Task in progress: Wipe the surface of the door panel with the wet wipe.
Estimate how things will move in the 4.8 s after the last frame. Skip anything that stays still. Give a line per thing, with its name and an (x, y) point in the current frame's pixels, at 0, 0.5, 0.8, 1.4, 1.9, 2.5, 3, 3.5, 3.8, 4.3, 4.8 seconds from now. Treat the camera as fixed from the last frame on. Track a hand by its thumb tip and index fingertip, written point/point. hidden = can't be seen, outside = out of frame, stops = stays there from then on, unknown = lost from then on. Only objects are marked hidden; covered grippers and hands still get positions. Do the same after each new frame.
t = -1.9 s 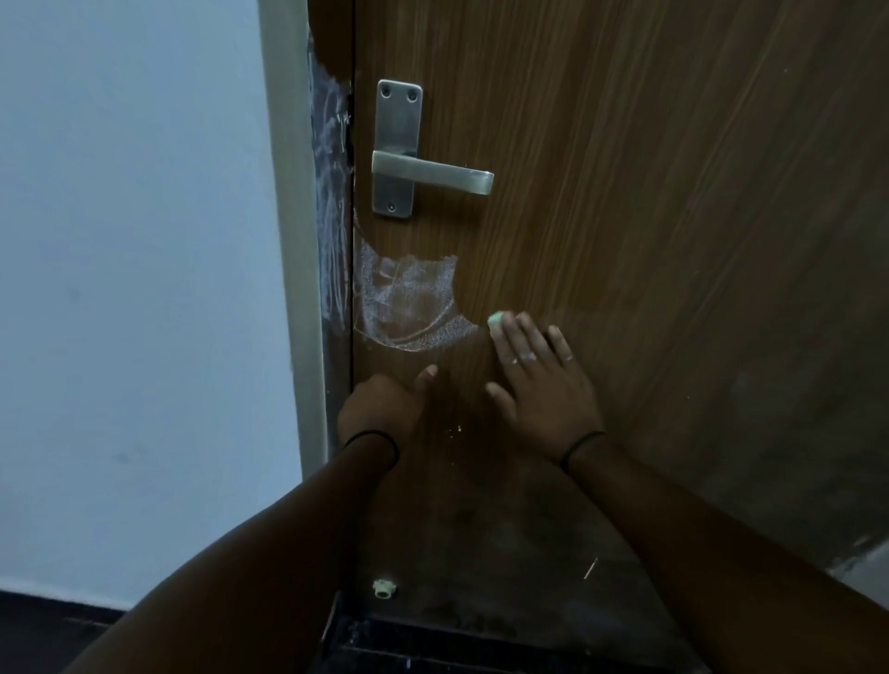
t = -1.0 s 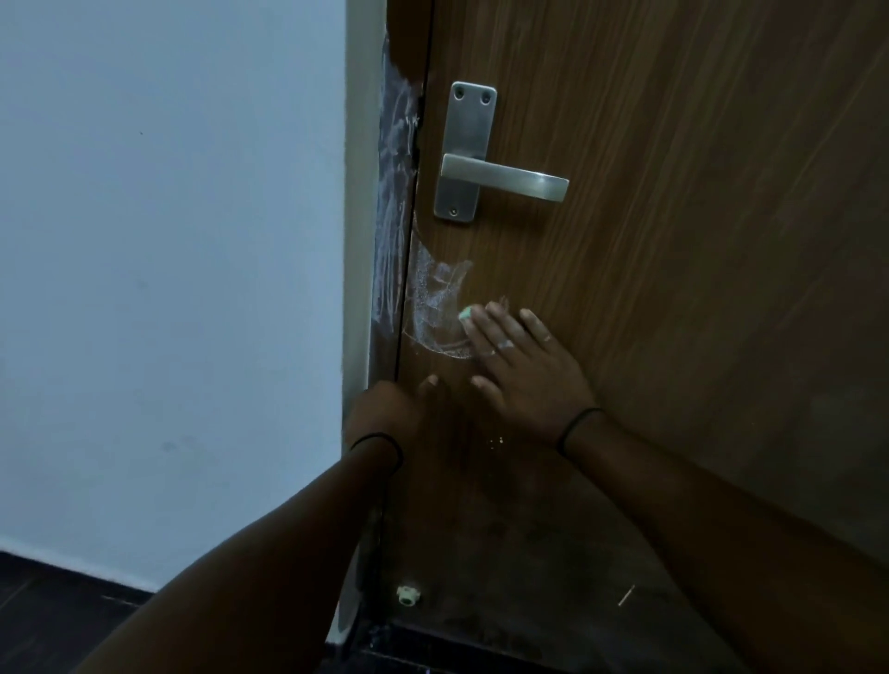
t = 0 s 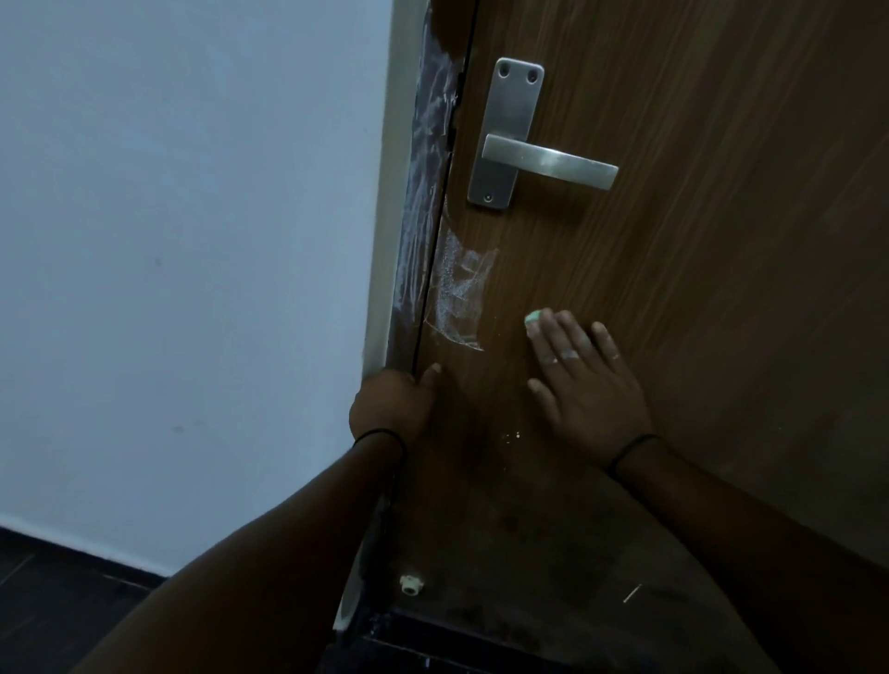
light green wet wipe: (532, 318) (528, 336) (629, 342) (445, 325) (473, 321) (425, 217) (412, 271) (400, 321) (403, 313) (418, 204) (432, 95)
left hand: (436, 362)/(416, 407) (441, 372)/(426, 415) (442, 370)/(424, 411) (438, 397)/(423, 429) (439, 389)/(424, 429) (443, 396)/(427, 442) (440, 404)/(425, 446) (432, 398)/(416, 441) (424, 368)/(417, 414) (415, 268)/(407, 225) (415, 223)/(431, 184)
right hand: (538, 375)/(543, 321) (527, 397)/(535, 340) (591, 398)/(625, 348) (464, 383)/(457, 329) (490, 376)/(485, 322) (425, 289)/(436, 222) (400, 325)/(402, 263) (422, 307)/(417, 302) (434, 306)/(436, 307) (441, 213)/(440, 212) (437, 92)/(440, 71)

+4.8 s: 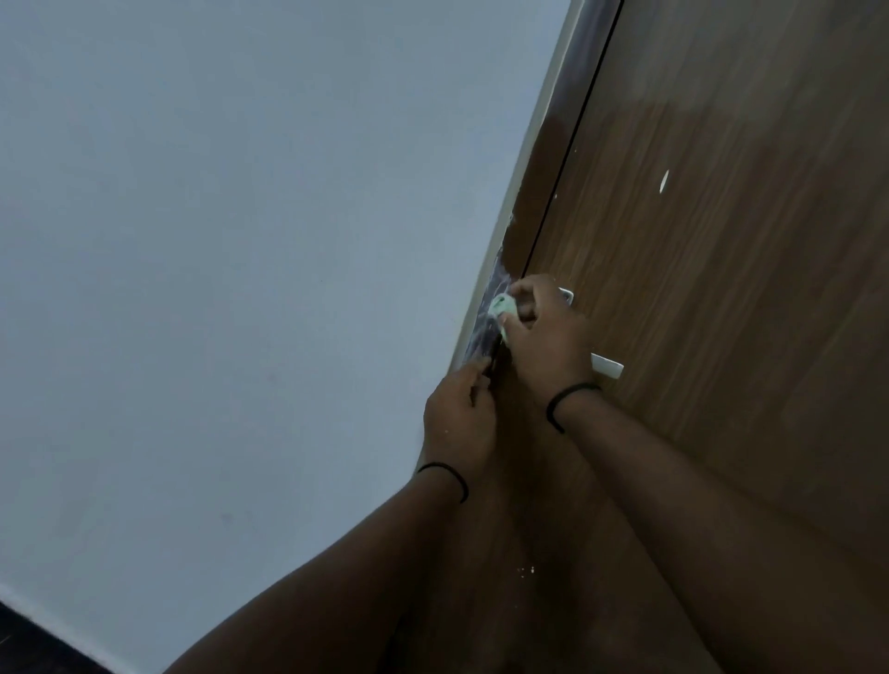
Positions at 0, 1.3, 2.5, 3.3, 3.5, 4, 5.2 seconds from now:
light green wet wipe: (501, 308) hidden (484, 314) (484, 365) (499, 352) (506, 422) hidden
left hand: (477, 383)/(491, 357) (451, 476)/(453, 477) (467, 488)/(462, 485) (463, 497)/(459, 494) (450, 484)/(450, 484) (473, 472)/(469, 475) (453, 452)/(460, 451)
right hand: (505, 307)/(509, 297) (481, 380)/(479, 389) (499, 343)/(493, 351) (495, 391)/(486, 371) (507, 385)/(498, 366) (520, 434)/(509, 432) (482, 391)/(493, 395)

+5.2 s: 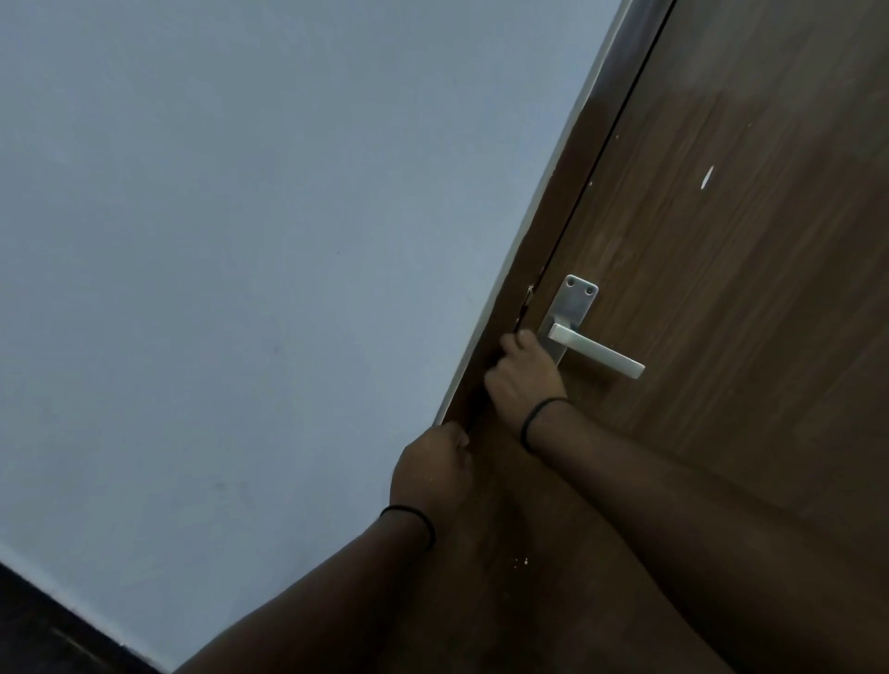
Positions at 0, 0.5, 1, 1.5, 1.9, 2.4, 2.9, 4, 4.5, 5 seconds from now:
light green wet wipe: hidden (592, 380) (516, 407) (606, 270) (583, 329) (564, 304) (569, 323) (619, 372) (531, 391) (599, 347)
left hand: (460, 440)/(466, 439) (486, 406)/(490, 409) (506, 390)/(507, 406) (537, 380)/(536, 382) (509, 383)/(515, 381) (498, 379)/(506, 377) (514, 376)/(522, 376) (493, 405)/(500, 403) (481, 405)/(488, 402) (490, 406)/(499, 405)
right hand: (494, 380)/(504, 385) (582, 383)/(596, 376) (519, 410)/(523, 401) (616, 279)/(608, 265) (591, 327)/(591, 333) (571, 313)/(571, 319) (588, 323)/(567, 309) (664, 396)/(633, 373) (541, 391)/(542, 387) (599, 370)/(593, 366)

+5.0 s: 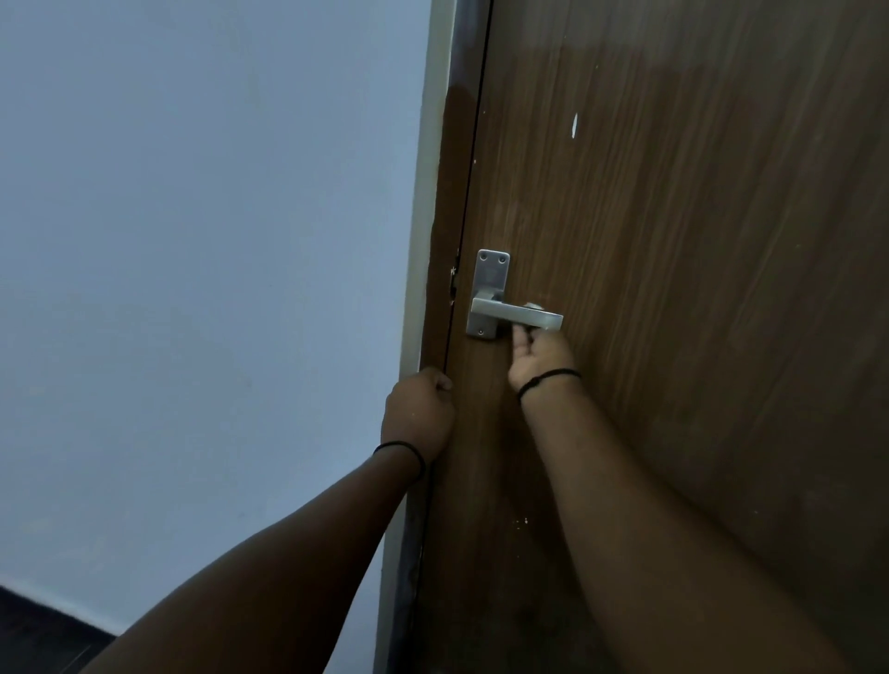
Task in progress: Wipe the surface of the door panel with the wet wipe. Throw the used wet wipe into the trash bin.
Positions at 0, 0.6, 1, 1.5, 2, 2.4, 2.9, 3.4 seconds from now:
light green wet wipe: (533, 307) (464, 373) (515, 338) (568, 357) (718, 374) outside hidden hidden
left hand: (438, 386)/(449, 384) (445, 362)/(450, 358) (501, 337)/(509, 328) (554, 353)/(563, 354) (712, 373)/(713, 373) outside unknown
right hand: (534, 328)/(533, 326) (467, 370)/(464, 360) (514, 358)/(519, 319) (581, 350)/(567, 358) (743, 360)/(717, 368) outside unknown

